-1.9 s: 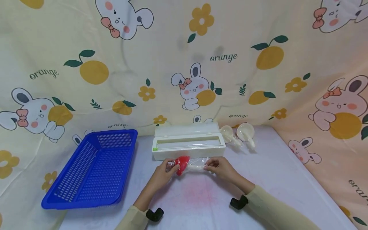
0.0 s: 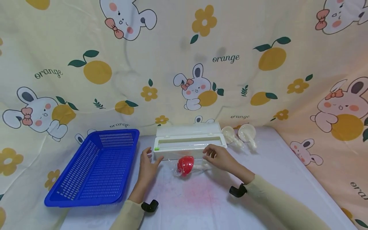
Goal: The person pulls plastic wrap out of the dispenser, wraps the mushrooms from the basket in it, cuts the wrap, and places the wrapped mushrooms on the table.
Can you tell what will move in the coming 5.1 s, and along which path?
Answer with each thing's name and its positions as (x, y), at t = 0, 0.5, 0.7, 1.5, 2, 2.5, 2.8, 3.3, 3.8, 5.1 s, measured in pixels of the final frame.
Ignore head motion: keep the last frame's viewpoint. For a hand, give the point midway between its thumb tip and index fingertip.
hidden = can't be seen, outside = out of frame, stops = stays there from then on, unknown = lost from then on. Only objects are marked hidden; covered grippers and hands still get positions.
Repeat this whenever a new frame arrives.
left hand: (160, 152) (163, 148) stops
right hand: (207, 156) (197, 146) (192, 145) (177, 144) (169, 143) (166, 145) (164, 146) (162, 148) (162, 149) (166, 148)

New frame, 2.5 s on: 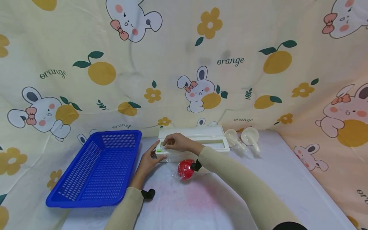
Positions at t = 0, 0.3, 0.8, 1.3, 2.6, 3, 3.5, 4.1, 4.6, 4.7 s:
green sliding cutter: (159, 151) (159, 151) (159, 151) (158, 151) (161, 150) (163, 151) (173, 151) (191, 149) (206, 149) (211, 149)
right hand: (168, 147) (166, 148) (164, 150) (164, 151) (168, 150) (169, 151) (179, 150) (198, 150) (211, 150) (216, 150)

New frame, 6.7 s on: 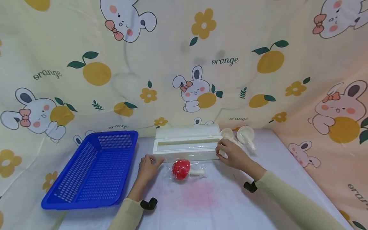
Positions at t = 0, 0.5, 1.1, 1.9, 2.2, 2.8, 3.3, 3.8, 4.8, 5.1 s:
red-capped mushroom in plastic wrap: (186, 170) (186, 170) (186, 173) (186, 171) (186, 170) (186, 167) (187, 165) (190, 158) stops
left hand: (162, 160) (168, 163) (176, 174) (176, 172) (177, 172) (176, 165) (178, 161) (181, 161) stops
right hand: (221, 154) (217, 168) (208, 182) (201, 176) (200, 175) (201, 172) (203, 169) (205, 166) stops

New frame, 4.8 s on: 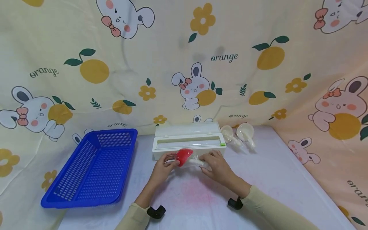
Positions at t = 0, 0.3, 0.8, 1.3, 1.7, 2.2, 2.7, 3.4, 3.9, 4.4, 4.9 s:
red-capped mushroom in plastic wrap: (189, 158) (188, 157) (186, 156) (186, 157) (185, 160) (184, 161) (185, 162) (187, 163) (190, 176) stops
left hand: (182, 157) (182, 157) (179, 155) (179, 154) (188, 154) (189, 157) (187, 153) (188, 155) (194, 165) (195, 165) (175, 156)
right hand: (203, 163) (203, 163) (201, 160) (202, 162) (201, 164) (198, 165) (199, 171) (199, 178) (211, 172) (219, 165) (228, 162)

